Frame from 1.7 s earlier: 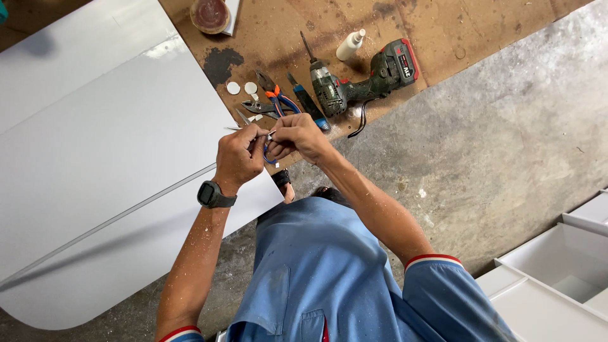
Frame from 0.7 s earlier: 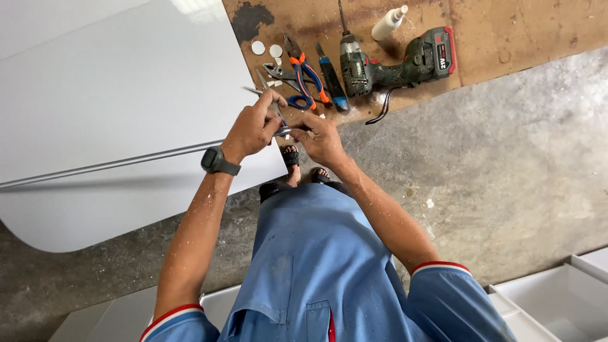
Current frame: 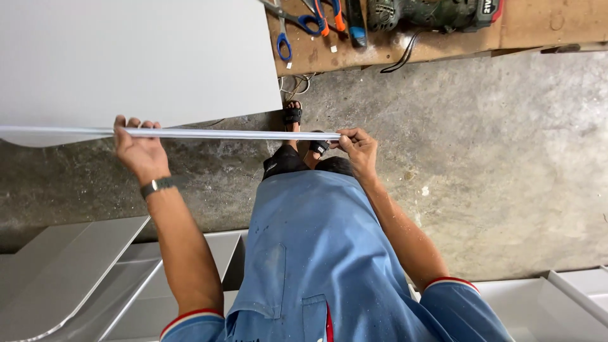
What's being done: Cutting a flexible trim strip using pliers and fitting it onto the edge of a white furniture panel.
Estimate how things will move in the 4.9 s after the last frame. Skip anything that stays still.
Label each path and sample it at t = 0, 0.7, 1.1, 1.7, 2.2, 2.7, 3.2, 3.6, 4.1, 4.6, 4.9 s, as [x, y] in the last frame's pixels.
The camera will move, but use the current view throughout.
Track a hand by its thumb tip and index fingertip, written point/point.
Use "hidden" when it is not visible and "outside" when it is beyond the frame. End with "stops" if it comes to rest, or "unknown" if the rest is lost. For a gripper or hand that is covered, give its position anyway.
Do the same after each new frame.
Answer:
long white flexible trim strip: [67, 131] [64, 176] [46, 152] [38, 152] [46, 147] [39, 150] [30, 150] [38, 148] [54, 160] [55, 153] [56, 152]
left hand: [116, 126]/[122, 118] [105, 161]/[110, 162] [99, 139]/[105, 134] [109, 138]/[113, 135] [107, 135]/[115, 134] [104, 136]/[109, 132] [102, 135]/[108, 132] [103, 134]/[109, 134] [109, 146]/[116, 148] [105, 139]/[112, 142] [105, 137]/[114, 138]
right hand: [341, 137]/[338, 133] [284, 117]/[282, 110] [284, 112]/[287, 103] [286, 116]/[292, 107] [291, 108]/[290, 101] [289, 111]/[288, 106] [282, 114]/[287, 105] [282, 113]/[284, 104] stops

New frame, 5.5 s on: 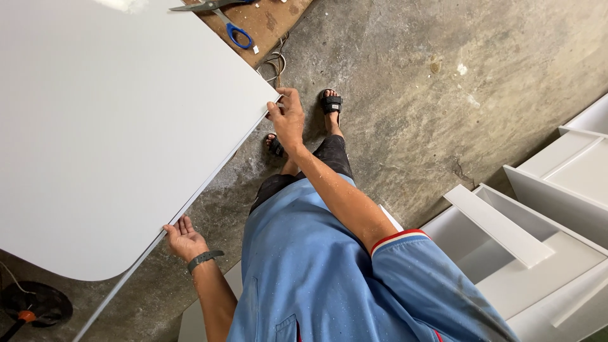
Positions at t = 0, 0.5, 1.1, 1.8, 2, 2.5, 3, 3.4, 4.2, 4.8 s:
long white flexible trim strip: [135, 267] [132, 266] [140, 259] [217, 143] [220, 135] [204, 145] [159, 213] [152, 224] [136, 270] [147, 261]
left hand: [163, 226]/[171, 224] [167, 223]/[172, 224] [166, 224]/[173, 220] [273, 89]/[275, 81] [273, 91]/[272, 85] [273, 93]/[270, 91] [274, 106]/[276, 78] [271, 107]/[269, 93] [165, 259]/[178, 244] [168, 229]/[173, 213]
right hand: [270, 103]/[278, 90] [265, 108]/[279, 89] [264, 108]/[271, 96] [264, 119]/[269, 102] [264, 117]/[269, 98] [250, 125]/[272, 106] [270, 141]/[284, 103] [272, 136]/[277, 95] [263, 145]/[268, 107] [229, 195]/[190, 194]

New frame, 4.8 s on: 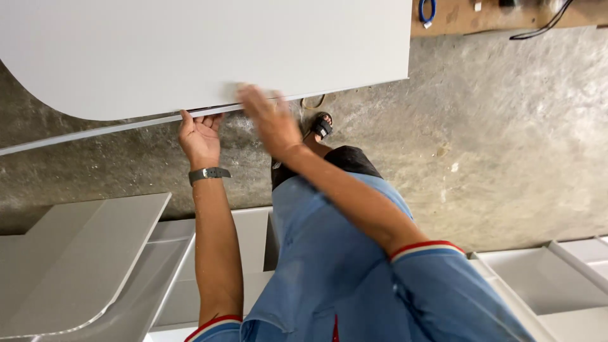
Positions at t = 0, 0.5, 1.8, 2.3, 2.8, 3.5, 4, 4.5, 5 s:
long white flexible trim strip: [133, 125] [129, 127] [101, 112] [99, 114] [108, 113] [125, 112] [119, 114] [116, 113] [103, 116]
left hand: [180, 110]/[195, 98] [184, 113]/[179, 105] [158, 100]/[179, 96] [266, 99]/[249, 51] [277, 97]/[249, 38] [283, 97]/[245, 37] [277, 99]/[244, 42] [280, 98]/[247, 39] [275, 98]/[249, 39]
right hand: [269, 125]/[237, 93] [355, 105]/[376, 65] [270, 88]/[289, 42] [273, 90]/[281, 40] [378, 89]/[404, 44] [379, 85]/[399, 48] outside outside [372, 70]/[383, 49]

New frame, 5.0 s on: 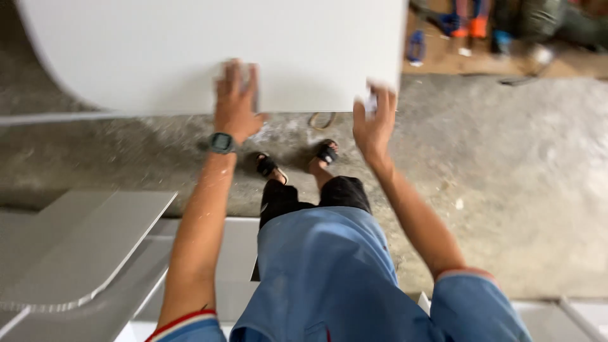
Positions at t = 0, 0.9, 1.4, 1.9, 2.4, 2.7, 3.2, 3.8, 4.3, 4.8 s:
left hand: [271, 116]/[252, 63] [115, 121]/[57, 69] [105, 114]/[60, 68] [116, 136]/[127, 132] [128, 107]/[143, 113] [125, 108]/[142, 113] [124, 111]/[135, 110] [158, 112]/[160, 107] [175, 112]/[174, 112] [209, 111]/[207, 114]
right hand: [359, 102]/[369, 84] [162, 120]/[157, 74] [147, 121]/[159, 73] [282, 118]/[298, 119] [302, 94]/[347, 119] [412, 118]/[415, 142] [371, 113]/[369, 110] [336, 116]/[346, 104] [333, 110]/[349, 97] [297, 108]/[305, 98]

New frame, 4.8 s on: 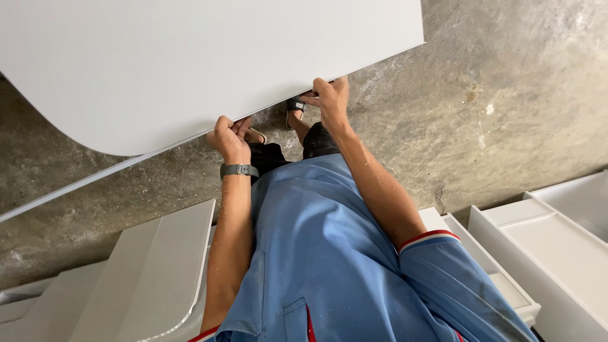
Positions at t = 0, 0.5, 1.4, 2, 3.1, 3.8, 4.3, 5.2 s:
long white flexible trim strip: [141, 159] [139, 160] [147, 159] [158, 163] [253, 94] [237, 86] [198, 117] [161, 145]
left hand: [229, 120]/[229, 125] [252, 111]/[251, 115] [259, 106]/[257, 108] [275, 112]/[285, 118] [416, 46]/[417, 28] [419, 41]/[420, 29] [417, 44]/[444, 2] [159, 150]/[160, 136]
right hand: [316, 83]/[317, 68] [312, 88]/[331, 61] [302, 92]/[320, 68] [391, 63]/[419, 36] [422, 49]/[412, 50] [422, 52]/[414, 47] [419, 46]/[412, 39] [116, 46]/[80, 1]

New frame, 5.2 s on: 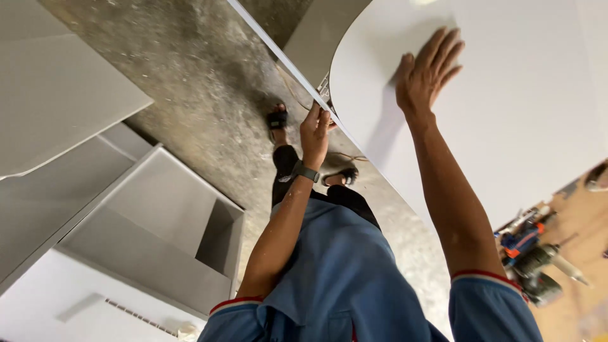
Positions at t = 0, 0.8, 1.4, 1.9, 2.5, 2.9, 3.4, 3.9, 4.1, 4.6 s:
long white flexible trim strip: [328, 109] [323, 96] [317, 96] [314, 88] [299, 83] [299, 73] [316, 104] [321, 98] [327, 102] [321, 101]
blue and black utility knife: [531, 265] [531, 265] [531, 265] [531, 265] [531, 265] [543, 256] [558, 246] [419, 159] [386, 133] [437, 106]
left hand: [327, 112]/[320, 94] [316, 83]/[318, 81] [326, 103]/[322, 104] [320, 93]/[322, 95] [303, 85]/[302, 83] [303, 86]/[299, 97] [323, 104]/[320, 100] [298, 58]/[302, 67] [307, 68]/[297, 73] [321, 89]/[305, 94]
right hand: [407, 56]/[445, 31] [401, 31]/[435, 9] [387, 31]/[431, 7] [469, 227]/[475, 223] [499, 237]/[519, 230] [514, 240]/[532, 241] [545, 243]/[549, 243] [405, 163]/[407, 155] [368, 135]/[373, 135] [413, 114]/[449, 110]

